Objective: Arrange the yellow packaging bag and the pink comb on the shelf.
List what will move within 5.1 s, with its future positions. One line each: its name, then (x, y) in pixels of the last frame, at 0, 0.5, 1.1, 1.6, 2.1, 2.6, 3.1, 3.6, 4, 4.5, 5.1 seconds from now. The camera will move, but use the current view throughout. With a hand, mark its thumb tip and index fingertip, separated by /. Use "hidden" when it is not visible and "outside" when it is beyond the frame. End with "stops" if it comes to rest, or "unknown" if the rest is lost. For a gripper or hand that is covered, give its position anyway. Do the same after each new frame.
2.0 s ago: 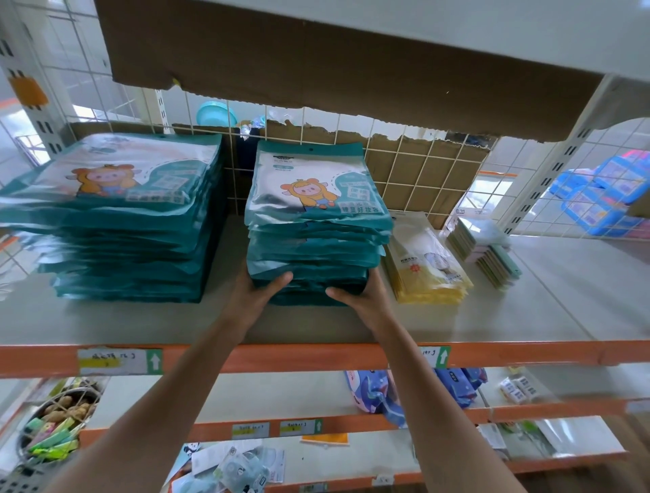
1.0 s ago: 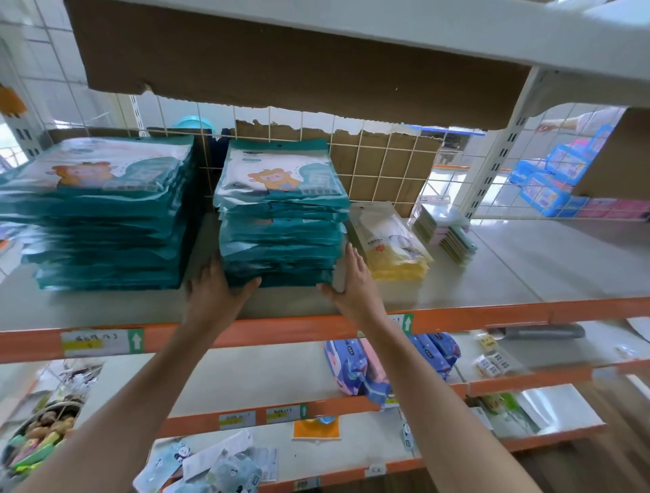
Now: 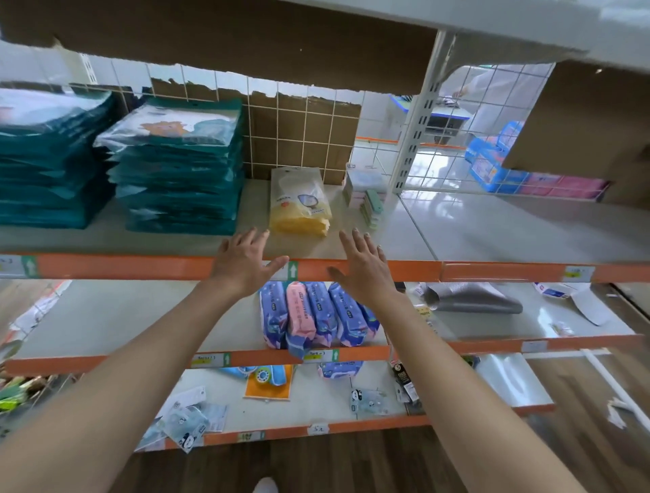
left hand: (287, 253)/(266, 223) (294, 199)/(274, 185) (290, 186)/(286, 176) (292, 187)/(285, 174) (295, 179)/(286, 166) (298, 189)/(281, 173) (301, 236)/(274, 188) (300, 240)/(277, 187) (302, 214)/(287, 182) (345, 223)/(343, 193) (399, 246)/(395, 216)
right hand: (328, 264)/(343, 224) (312, 206)/(337, 183) (303, 190)/(326, 181) (301, 191)/(325, 180) (305, 189)/(326, 183) (306, 199)/(328, 191) (310, 236)/(329, 200) (309, 241)/(333, 199) (323, 237)/(335, 192) (373, 240)/(377, 198) (431, 266)/(435, 223)

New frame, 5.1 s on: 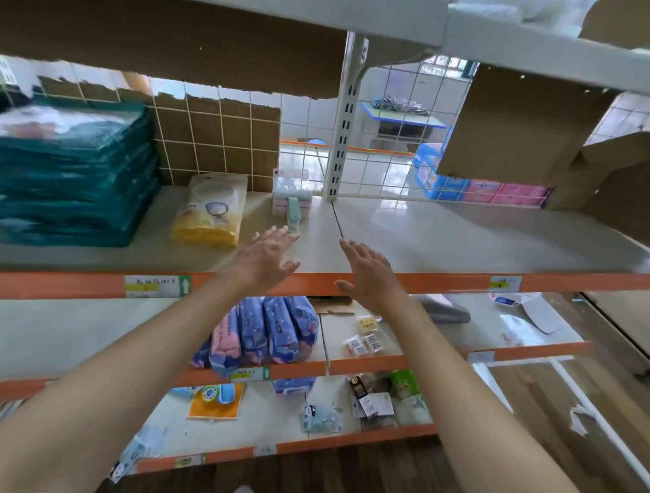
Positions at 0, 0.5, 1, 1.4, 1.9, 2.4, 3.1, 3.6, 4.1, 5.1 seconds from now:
left hand: (299, 258)/(300, 225) (276, 212)/(265, 193) (276, 212)/(275, 195) (273, 209)/(276, 196) (275, 210)/(277, 193) (273, 211)/(277, 189) (274, 215)/(271, 205) (280, 211)/(276, 208) (284, 207)/(278, 196) (282, 202)/(274, 186)
right hand: (336, 279)/(341, 233) (315, 233)/(325, 200) (304, 216)/(309, 198) (304, 209)/(306, 197) (308, 211)/(308, 201) (309, 210)/(311, 205) (311, 210)/(314, 215) (311, 215)/(312, 217) (310, 211)/(309, 208) (308, 204)/(308, 195)

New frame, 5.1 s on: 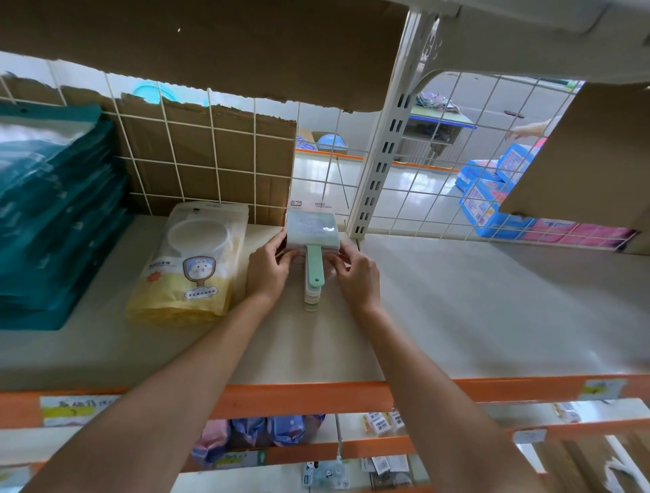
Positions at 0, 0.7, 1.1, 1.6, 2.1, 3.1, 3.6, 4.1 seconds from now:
left hand: (293, 250)/(283, 225) (295, 248)/(286, 227) (291, 275)/(284, 254) (309, 305)/(306, 288) (309, 302)/(303, 290) (310, 298)/(305, 291) (310, 298)/(306, 287) (308, 291)/(302, 281)
right hand: (329, 254)/(329, 239) (327, 257)/(332, 239) (333, 284)/(336, 260) (323, 304)/(315, 292) (317, 304)/(316, 298) (318, 303)/(320, 297) (321, 302)/(321, 295) (319, 297)/(324, 284)

